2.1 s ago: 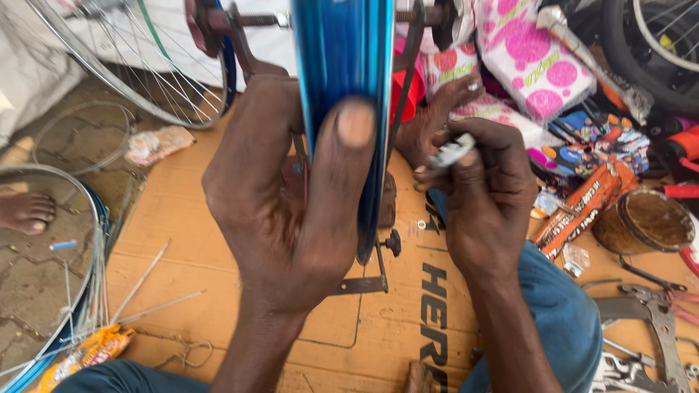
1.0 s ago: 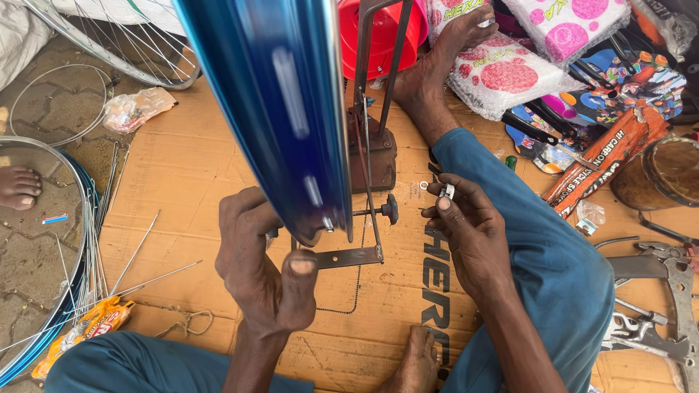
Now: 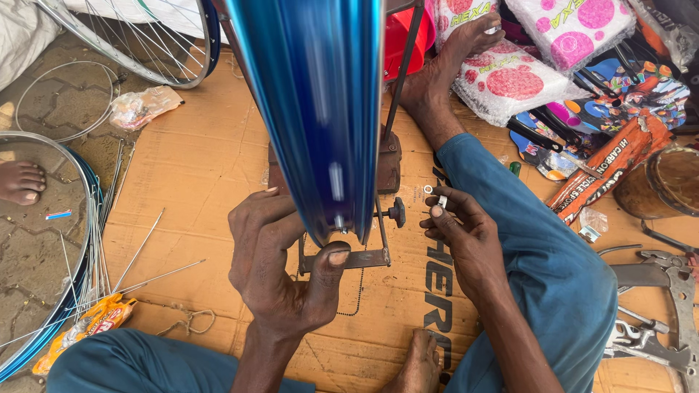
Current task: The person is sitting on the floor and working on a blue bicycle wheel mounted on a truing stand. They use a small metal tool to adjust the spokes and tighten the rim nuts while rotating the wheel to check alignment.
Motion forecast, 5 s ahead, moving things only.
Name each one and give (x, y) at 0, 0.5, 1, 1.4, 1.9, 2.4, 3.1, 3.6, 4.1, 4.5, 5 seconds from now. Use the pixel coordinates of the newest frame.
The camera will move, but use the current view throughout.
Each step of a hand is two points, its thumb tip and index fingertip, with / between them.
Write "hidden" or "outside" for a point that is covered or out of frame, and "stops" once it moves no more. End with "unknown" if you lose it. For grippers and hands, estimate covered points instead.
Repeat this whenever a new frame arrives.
blue bicycle wheel: (322, 115) (318, 115) (316, 115) (316, 115) (315, 114) (316, 116) (316, 117) (317, 116) (304, 118) (296, 116) (294, 120)
round metal spoke wrench: (441, 203) (439, 204) (436, 204) (434, 205) (433, 205) (432, 206) stops
left hand: (346, 247)/(325, 222) (350, 240)/(330, 229) (349, 239)/(331, 228) (347, 240)/(331, 229) (348, 242)/(330, 231) (348, 242)/(330, 232) (347, 239)/(334, 233) (347, 231)/(339, 227) (351, 255)/(332, 232) (348, 243)/(332, 228) (344, 242)/(334, 236)
right hand: (435, 209)/(433, 193) (431, 210)/(431, 193) (429, 213)/(429, 195) (427, 214)/(428, 197) (425, 217)/(428, 198) stops

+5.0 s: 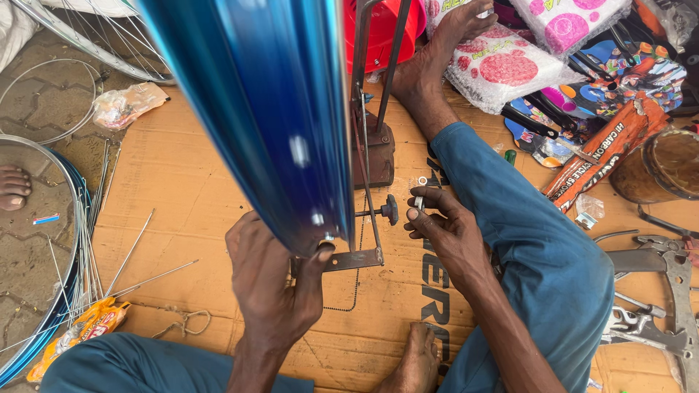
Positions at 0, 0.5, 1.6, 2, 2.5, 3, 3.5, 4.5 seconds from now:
blue bicycle wheel: (273, 118) (261, 114) (242, 113) (238, 112) (246, 106) (282, 71) (268, 41) (277, 18)
round metal spoke wrench: (418, 203) (417, 203) (421, 197) (427, 194) (426, 194) (357, 147) hidden hidden
left hand: (331, 241)/(320, 236) (331, 233)/(324, 228) (327, 238)/(323, 231) (323, 242)/(291, 221) (322, 235)/(312, 218) (319, 226)/(303, 209) (274, 112)/outside unknown
right hand: (411, 211)/(412, 194) (409, 213)/(413, 195) (413, 212)/(421, 185) (416, 212)/(435, 178) (413, 213)/(435, 176) (346, 180)/(359, 110) (334, 28)/outside outside

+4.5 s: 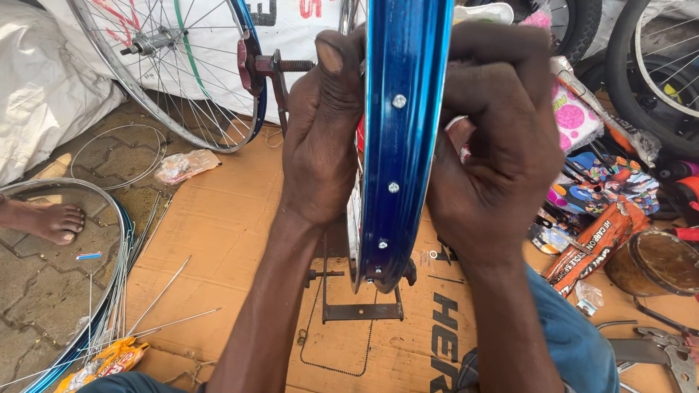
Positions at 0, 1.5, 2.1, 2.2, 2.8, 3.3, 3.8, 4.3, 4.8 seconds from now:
blue bicycle wheel: (399, 136) (389, 147) (387, 147) (382, 147) (383, 124) (384, 127) (380, 136) (362, 170) (362, 170)
round metal spoke wrench: hidden hidden hidden (432, 139) hidden hidden hidden (456, 216) (441, 253)
left hand: (327, 72)/(398, 82) (325, 139)/(381, 109) (353, 236)/(341, 194) (376, 256)/(352, 214) (388, 158)/(354, 95) (378, 159)/(351, 107) (384, 160)/(360, 108) (315, 223)/(343, 215) (319, 262)/(335, 234)
right hand: (395, 93)/(417, 95) (371, 139)/(389, 126) (407, 148)/(428, 124) (409, 173)/(440, 137) (384, 120)/(371, 117) (369, 153)/(390, 136) (379, 155)/(389, 142) (447, 233)/(453, 223) (438, 264)/(437, 262)

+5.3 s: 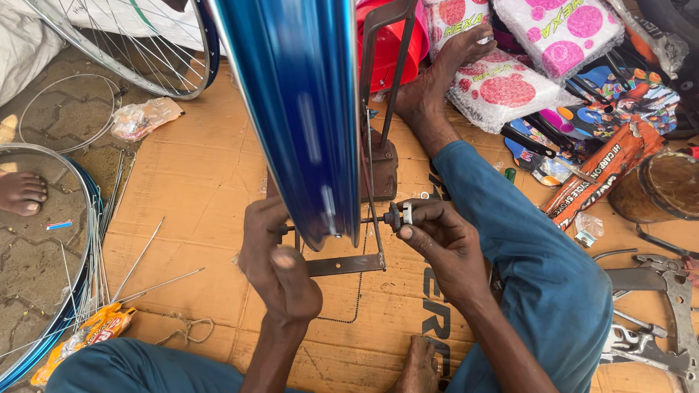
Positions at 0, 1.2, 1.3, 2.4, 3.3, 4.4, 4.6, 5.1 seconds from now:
round metal spoke wrench: (406, 214) (436, 200) (435, 200) (428, 200) (422, 202) (419, 204) stops
left hand: (282, 246)/(303, 207) (337, 258)/(322, 233) (334, 260)/(322, 233) (343, 260)/(327, 231) (344, 264)/(328, 232) (340, 249)/(327, 239) (341, 248)/(329, 238) (336, 244)/(334, 235)
right hand: (406, 231)/(410, 222) (435, 209)/(424, 211) (434, 211)/(422, 214) (424, 214)/(415, 211) (415, 217)/(429, 194) (412, 221)/(424, 198) stops

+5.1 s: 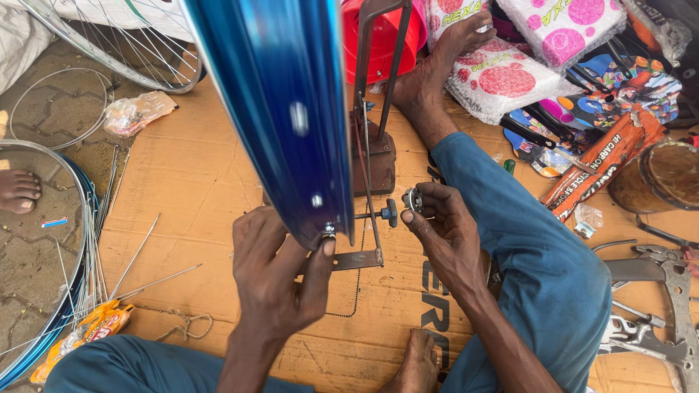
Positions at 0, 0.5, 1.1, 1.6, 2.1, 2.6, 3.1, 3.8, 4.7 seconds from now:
blue bicycle wheel: (284, 118) (282, 119) (274, 119) (262, 114) (245, 112) (242, 114) (240, 112) (296, 58) outside
round metal spoke wrench: (412, 201) (410, 202) (410, 203) (410, 202) (418, 200) (418, 200) (420, 200) (368, 149) hidden
left hand: (329, 239)/(326, 230) (336, 238)/(327, 234) (337, 241)/(332, 237) (328, 231)/(326, 225) (327, 237)/(332, 223) (327, 238)/(330, 225) (327, 237)/(327, 226) (324, 217)/(303, 183) unknown
right hand: (405, 217)/(416, 193) (403, 218)/(415, 194) (402, 218)/(414, 194) (403, 217)/(415, 191) (409, 217)/(419, 187) (410, 219)/(432, 183) (408, 218)/(421, 184) (357, 186)/(369, 112) outside

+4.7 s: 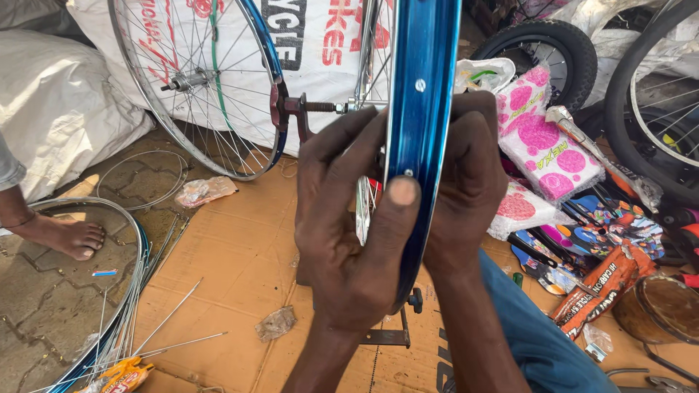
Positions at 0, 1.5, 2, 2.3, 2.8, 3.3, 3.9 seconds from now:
blue bicycle wheel: (417, 142) (411, 153) (407, 157) (408, 157) (402, 172) (358, 206) (358, 206)
left hand: (393, 182)/(388, 126) (399, 227)/(374, 170) (392, 217)/(370, 164) (393, 217)/(374, 166) (401, 235)/(393, 195) (312, 255)/(342, 260) (381, 304)/(358, 275)
right hand: (387, 159)/(425, 148) (389, 195)/(385, 160) (390, 191)/(431, 210) (409, 199)/(424, 200) (414, 196)/(436, 190) (452, 321)/(463, 314) (448, 320)/(458, 318)

